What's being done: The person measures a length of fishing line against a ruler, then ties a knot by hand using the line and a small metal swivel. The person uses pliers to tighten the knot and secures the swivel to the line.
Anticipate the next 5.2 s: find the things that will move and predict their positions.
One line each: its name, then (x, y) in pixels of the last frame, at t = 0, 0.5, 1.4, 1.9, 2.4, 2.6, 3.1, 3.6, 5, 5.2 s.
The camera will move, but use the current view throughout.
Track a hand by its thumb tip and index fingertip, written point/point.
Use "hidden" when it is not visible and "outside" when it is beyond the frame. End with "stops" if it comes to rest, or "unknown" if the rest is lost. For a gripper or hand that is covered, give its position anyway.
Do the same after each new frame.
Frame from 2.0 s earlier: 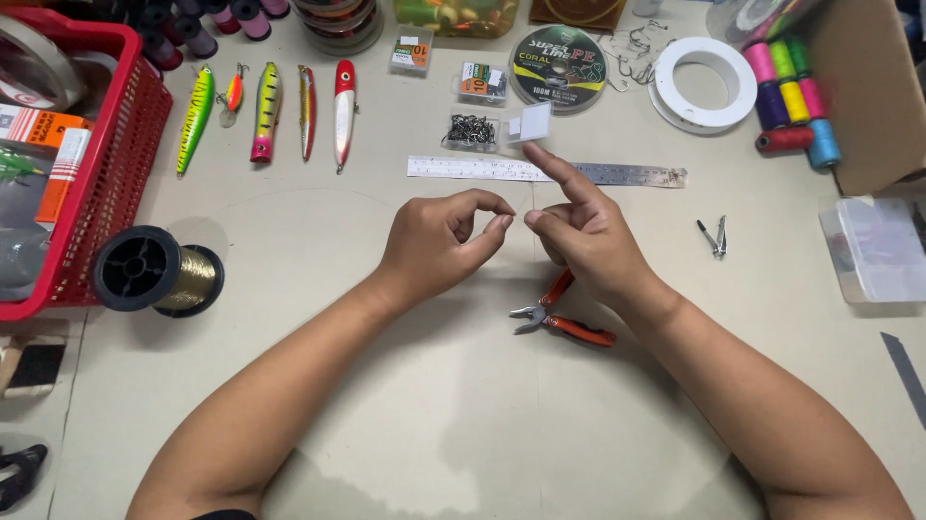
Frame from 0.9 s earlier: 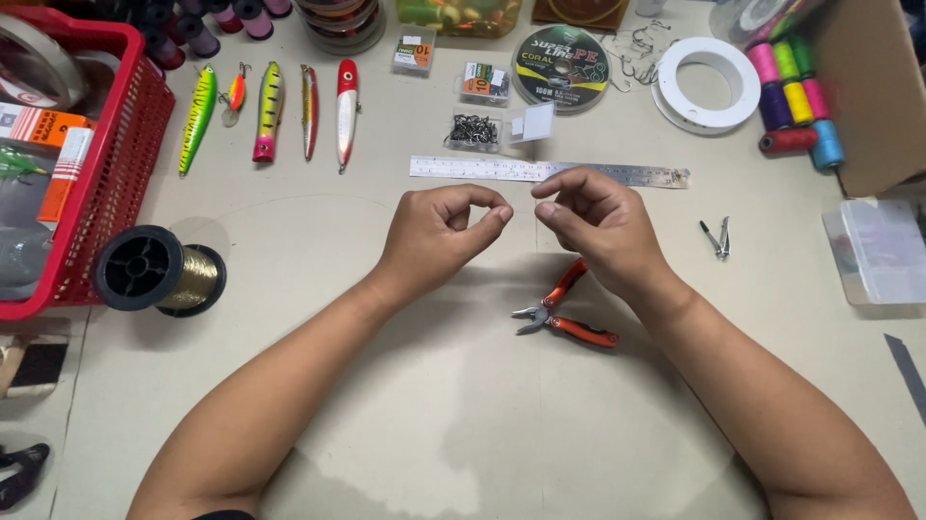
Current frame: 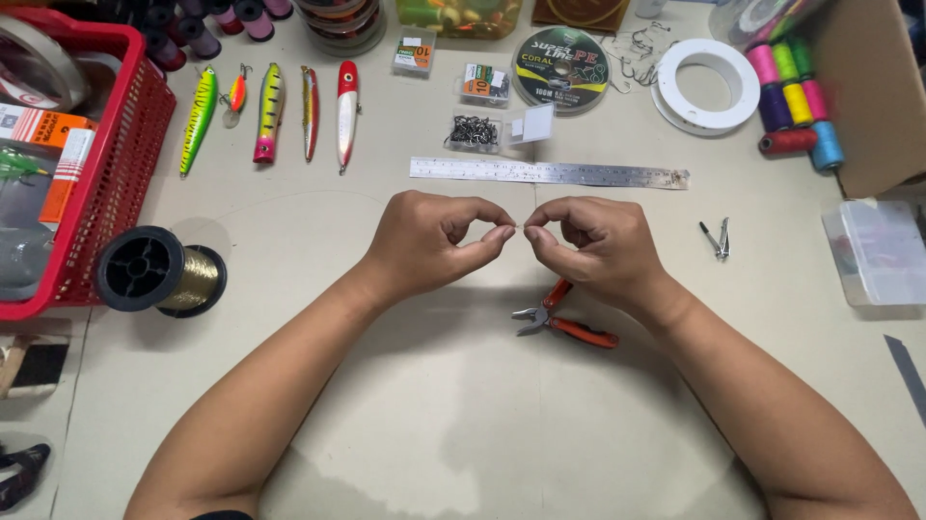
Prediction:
orange-handled pliers: (556, 318) (556, 318) (556, 318) (556, 318) (556, 318) (556, 318) (556, 318) (556, 318) (691, 287) (694, 264)
thin fishing line: (519, 227) (519, 231) (513, 228) (511, 233) (507, 228) (499, 253) (514, 261) (511, 266) (491, 236) (497, 227)
left hand: (502, 228)/(505, 222) (500, 232)/(504, 227) (488, 225)/(473, 235) (483, 215)/(430, 249) (459, 198)/(418, 237) (467, 206)/(431, 241) (453, 203)/(462, 250) (477, 214)/(464, 250) (483, 219)/(475, 232) (485, 207)/(474, 227)
right hand: (534, 227)/(530, 227) (535, 231)/(532, 229) (539, 226)/(532, 223) (548, 230)/(532, 230) (555, 228)/(541, 230) (542, 270)/(534, 287) (549, 249)/(540, 259) (549, 258)/(537, 273) (670, 296)/(704, 260) (575, 260)/(579, 221)

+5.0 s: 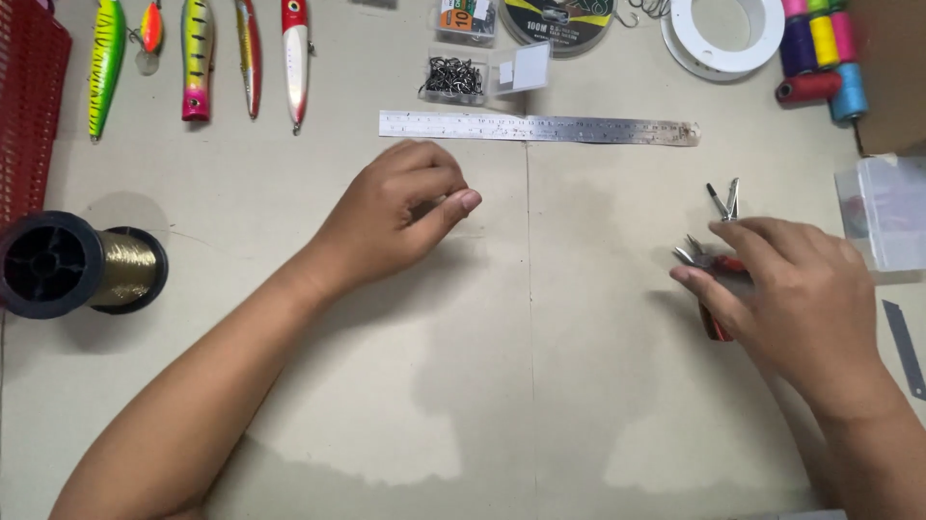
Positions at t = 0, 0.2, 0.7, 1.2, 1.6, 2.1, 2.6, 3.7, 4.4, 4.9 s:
orange-handled pliers: (712, 274) (775, 272) stops
thin fishing line: (482, 217) (488, 204) (452, 193) (493, 177) (485, 175) (470, 161) (472, 163) (507, 196) (493, 220) (494, 203)
left hand: (471, 198)/(461, 211) (473, 180)/(460, 203) (402, 181)/(405, 167) (494, 194)/(498, 181) (465, 172)/(469, 175) (456, 164)/(461, 173) (455, 167)/(466, 172) (477, 193)/(487, 194) (480, 205)/(427, 247) (473, 198)/(458, 221)
right hand: (679, 274)/(719, 234) (579, 241)/(583, 193) (502, 191)/(495, 188) (502, 188)/(489, 174) (547, 173)/(539, 145) (572, 254)/(578, 180) (606, 214)/(608, 179) (543, 188)/(524, 199) (552, 196)/(542, 222) (562, 165)/(543, 192)

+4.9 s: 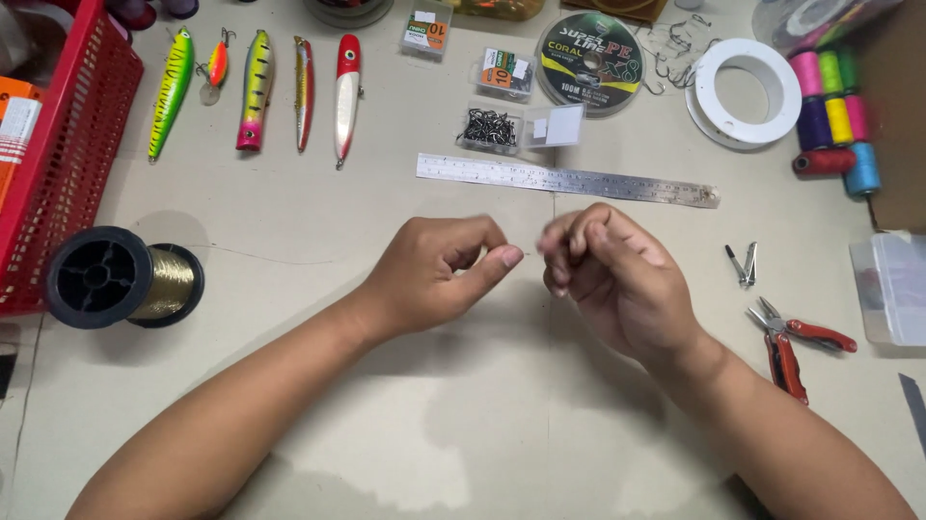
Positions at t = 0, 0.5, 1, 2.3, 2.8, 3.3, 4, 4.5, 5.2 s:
metal nail clipper: (744, 266) (744, 266) (744, 266) (744, 266) (744, 266) (769, 258) (715, 208) (587, 261) (558, 249)
thin fishing line: (528, 256) (511, 251) (524, 251) (539, 280) (547, 256) (528, 291) (531, 261) (523, 245) (522, 244)
left hand: (509, 250)/(492, 269) (500, 232)/(483, 255) (504, 233)/(499, 247) (520, 282)/(521, 281) (527, 262)/(532, 260) (518, 275)/(519, 281) (522, 259)/(520, 266) (510, 242)/(508, 252) (512, 245)/(506, 257)
right hand: (595, 226)/(575, 249) (523, 311)/(546, 259) (554, 266)/(545, 260) (599, 225)/(593, 253) (566, 240)/(548, 238) (771, 255)/(790, 233) (707, 222)/(743, 179) (575, 278)/(608, 250) (544, 270)/(573, 243)

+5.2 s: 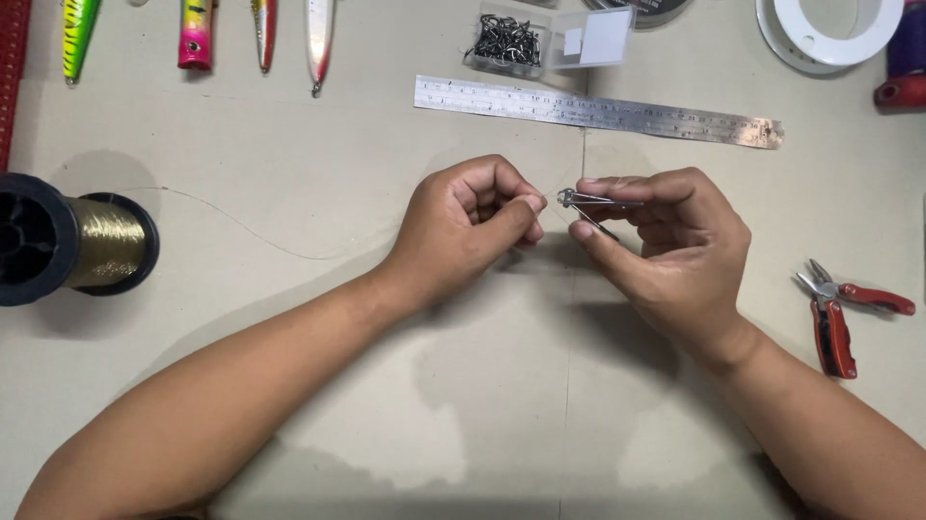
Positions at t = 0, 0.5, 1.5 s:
metal nail clipper: (595, 207) (584, 215) (578, 218)
right hand: (576, 234)/(617, 200) (570, 245)/(610, 211) (569, 244)/(603, 223)

